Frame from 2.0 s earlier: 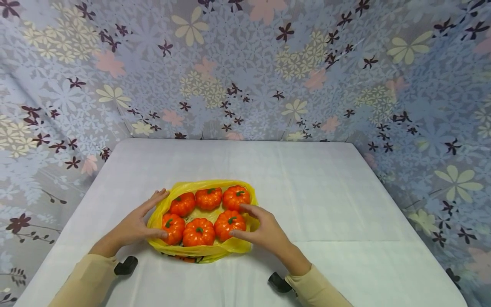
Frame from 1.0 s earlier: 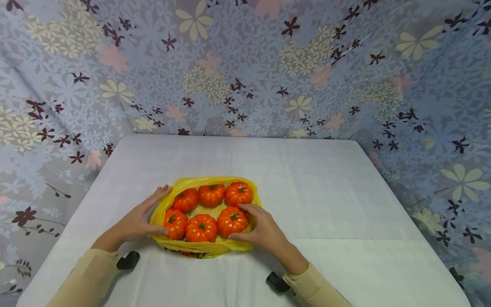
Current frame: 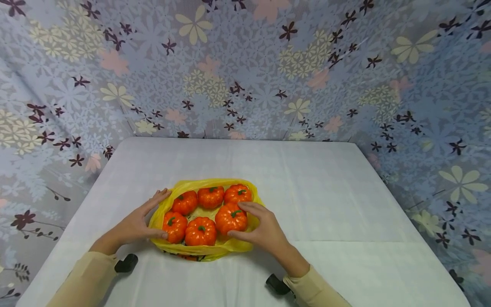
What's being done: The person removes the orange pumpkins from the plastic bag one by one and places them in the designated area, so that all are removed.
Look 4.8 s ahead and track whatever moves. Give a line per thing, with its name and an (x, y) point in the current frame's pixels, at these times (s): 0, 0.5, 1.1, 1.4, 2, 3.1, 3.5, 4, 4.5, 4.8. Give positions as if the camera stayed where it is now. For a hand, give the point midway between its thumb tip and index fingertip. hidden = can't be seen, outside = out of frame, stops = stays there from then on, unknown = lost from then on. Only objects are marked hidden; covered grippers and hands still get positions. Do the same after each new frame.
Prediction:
small orange pumpkin: (231, 219) (240, 211) (256, 202) (273, 197) (292, 192) (327, 196) (339, 199) (345, 199) stops
right hand: (240, 218) (248, 211) (264, 202) (280, 198) (300, 193) (335, 193) (347, 196) (354, 197) (355, 196) (361, 190)

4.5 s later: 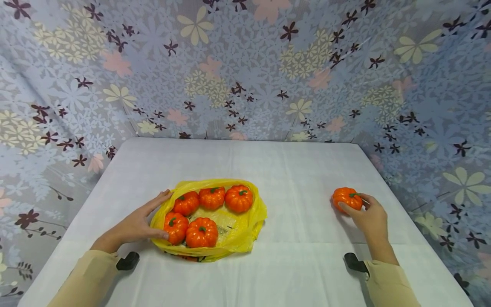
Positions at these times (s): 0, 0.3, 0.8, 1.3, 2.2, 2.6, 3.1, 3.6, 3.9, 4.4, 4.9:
right hand: (357, 198) (363, 191) (356, 185) (342, 184) (312, 188) (304, 189) (292, 191) (281, 191) (275, 191) (261, 195) (254, 197)

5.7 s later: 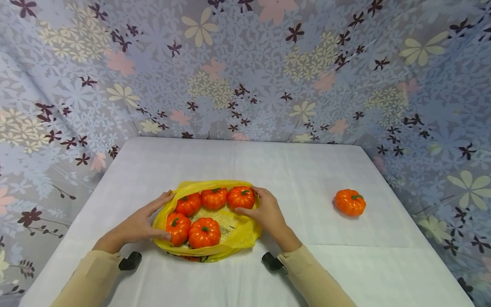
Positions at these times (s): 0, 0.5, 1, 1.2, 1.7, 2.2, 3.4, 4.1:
small orange pumpkin: (241, 199) (241, 199) (243, 198) (242, 198) (253, 190) (271, 186) (312, 198) (318, 200)
right hand: (250, 197) (250, 197) (252, 198) (252, 196) (262, 190) (280, 185) (322, 196) (328, 199)

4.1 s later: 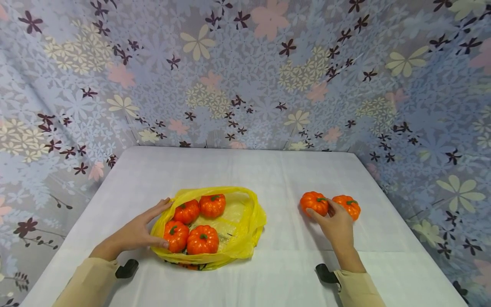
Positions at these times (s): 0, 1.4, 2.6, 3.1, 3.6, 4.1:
right hand: (323, 204) (323, 196) (283, 205) (267, 209) (256, 214) (247, 218)

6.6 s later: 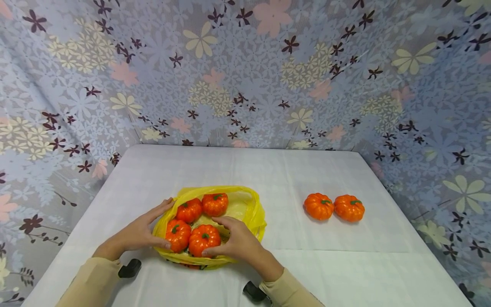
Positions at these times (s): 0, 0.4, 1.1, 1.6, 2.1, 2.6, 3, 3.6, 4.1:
small orange pumpkin: (205, 240) (204, 240) (208, 233) (217, 221) (236, 208) (264, 198) (278, 199) (285, 201) (287, 201)
right hand: (213, 233) (211, 238) (213, 229) (223, 216) (243, 205) (272, 195) (286, 195) (293, 197) (295, 198)

